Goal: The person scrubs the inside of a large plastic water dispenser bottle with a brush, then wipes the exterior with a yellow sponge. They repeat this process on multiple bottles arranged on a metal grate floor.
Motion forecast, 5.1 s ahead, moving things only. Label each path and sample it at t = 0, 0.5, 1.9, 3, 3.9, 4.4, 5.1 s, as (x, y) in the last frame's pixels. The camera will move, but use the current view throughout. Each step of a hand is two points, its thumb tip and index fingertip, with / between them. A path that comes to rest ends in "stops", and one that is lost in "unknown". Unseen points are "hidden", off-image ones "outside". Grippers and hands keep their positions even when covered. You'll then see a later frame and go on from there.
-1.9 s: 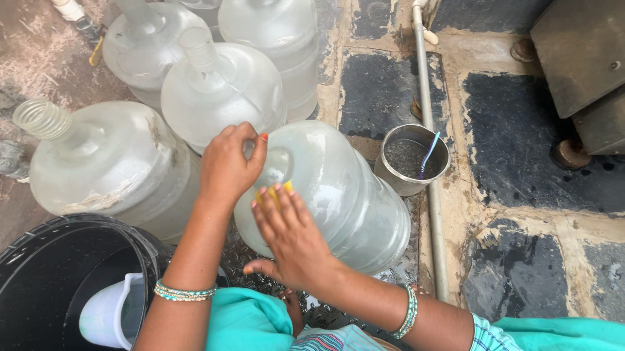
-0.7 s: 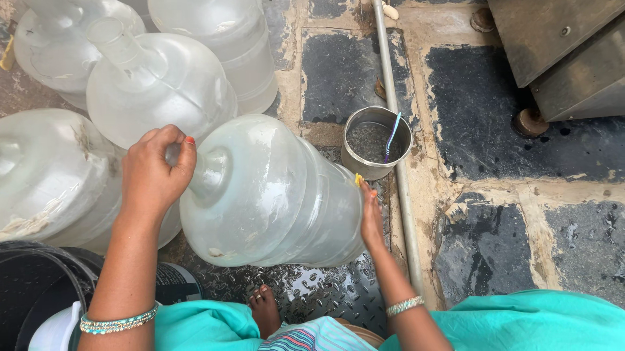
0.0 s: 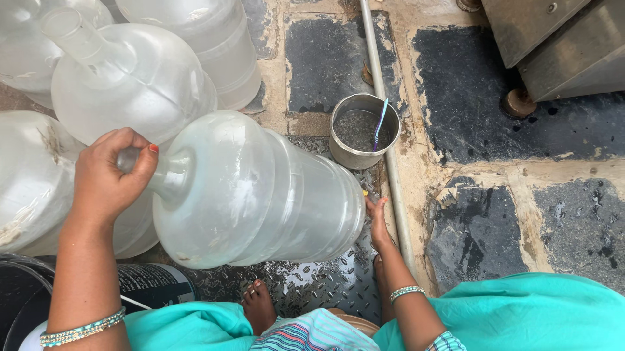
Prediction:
large clear plastic water bottle: (256, 195) (254, 193) (269, 197) (265, 198) (269, 201) (268, 194) (266, 195)
yellow sponge: (366, 195) (349, 203) (291, 200) (366, 178) (360, 209) (353, 206) (357, 199)
left hand: (153, 151)/(146, 152) (150, 148)/(142, 153) (148, 155)/(140, 159) (149, 155)/(139, 158) (149, 157)/(140, 161) (142, 158)/(137, 165) (151, 160)/(131, 166)
right hand: (385, 202)/(364, 198) (341, 230)/(351, 200) (302, 268)/(297, 205) (375, 193)/(367, 181) (353, 227)/(358, 201) (334, 239)/(355, 207) (343, 215)/(361, 198)

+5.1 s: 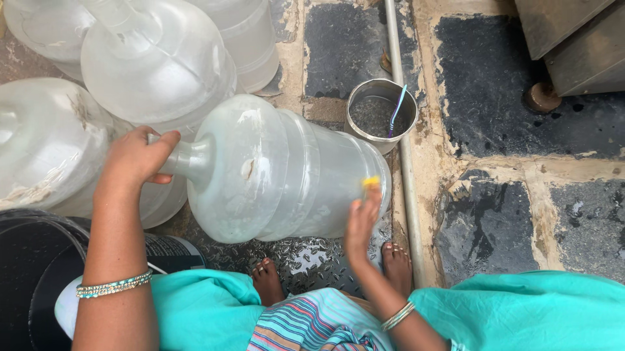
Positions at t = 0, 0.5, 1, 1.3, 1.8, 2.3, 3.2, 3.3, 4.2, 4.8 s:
large clear plastic water bottle: (283, 174) (282, 173) (286, 168) (285, 171) (284, 172) (292, 178) (283, 174) (281, 172) (253, 194) (262, 191)
yellow sponge: (371, 183) (364, 160) (370, 189) (299, 206) (394, 193) (405, 189) (272, 207) (272, 209) (257, 117) (282, 133)
left hand: (176, 131)/(156, 137) (181, 129)/(169, 121) (178, 132)/(177, 128) (179, 132)/(176, 130) (174, 136)/(171, 133) (199, 137)/(173, 127) (186, 130)/(179, 135) (187, 132)/(180, 138) (195, 145)/(182, 119) (200, 129)/(194, 124)
right hand: (357, 198)/(375, 183) (358, 174)/(368, 150) (342, 215)/(372, 186) (277, 266)/(296, 213) (391, 197)/(399, 190) (414, 188)/(417, 186) (238, 273)/(264, 208) (238, 273)/(262, 212) (258, 152)/(262, 103) (216, 151)/(235, 106)

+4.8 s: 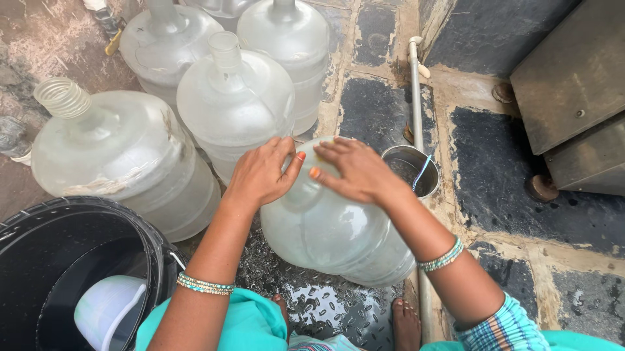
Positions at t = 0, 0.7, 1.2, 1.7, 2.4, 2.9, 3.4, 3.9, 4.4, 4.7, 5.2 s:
large clear plastic water bottle: (337, 214) (340, 203) (312, 221) (321, 239) (315, 219) (325, 221) (319, 223) (320, 224) (331, 212) (327, 219) (320, 225)
yellow sponge: (360, 170) (379, 188) (402, 214) (421, 228) (404, 216) (431, 223) (402, 217) (397, 202) (397, 188) (398, 180) (398, 235)
left hand: (299, 155)/(290, 150) (278, 148)/(268, 152) (229, 165)/(219, 170) (226, 190)/(204, 202) (379, 201)/(375, 185) (381, 195)/(376, 186) (377, 194)/(372, 185) (377, 196)/(373, 186) (379, 194)/(376, 184) (378, 197)/(374, 186) (383, 196)/(379, 184)
right hand: (310, 174)/(318, 142) (374, 225)/(373, 186) (386, 220)/(397, 211) (398, 222)/(425, 223) (403, 215)/(411, 208) (433, 219)/(441, 215) (403, 224)/(405, 217) (399, 206)/(397, 200) (391, 180)/(388, 181) (400, 177)/(394, 175) (392, 255)/(391, 234)

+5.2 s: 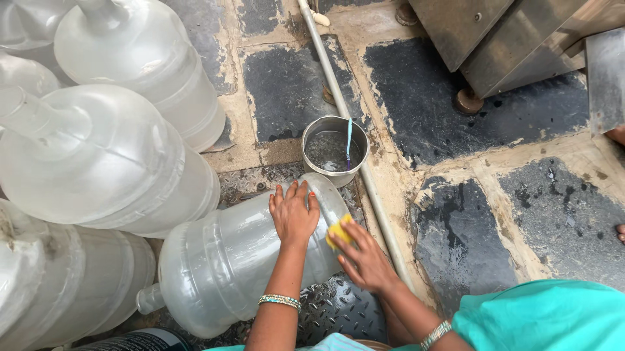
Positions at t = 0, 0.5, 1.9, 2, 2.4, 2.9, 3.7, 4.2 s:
large clear plastic water bottle: (252, 255) (258, 274) (256, 261) (258, 260) (255, 262) (251, 255) (252, 260) (276, 249)
yellow sponge: (340, 232) (329, 205) hidden hidden (333, 193) (340, 198) (311, 195) (343, 192)
left hand: (310, 194)/(303, 180) (320, 223)/(314, 206) (312, 213)/(306, 196) (313, 214)/(306, 196) (313, 216)/(307, 197) (302, 196)/(298, 185) (229, 205)/(231, 199) (213, 230)/(187, 223)
right hand: (341, 256)/(332, 234) (334, 216)/(325, 207) (363, 213)/(335, 224) (363, 211)/(333, 226) (367, 190)/(332, 198) (369, 180)/(337, 191) (284, 236)/(301, 195) (318, 221)/(338, 189)

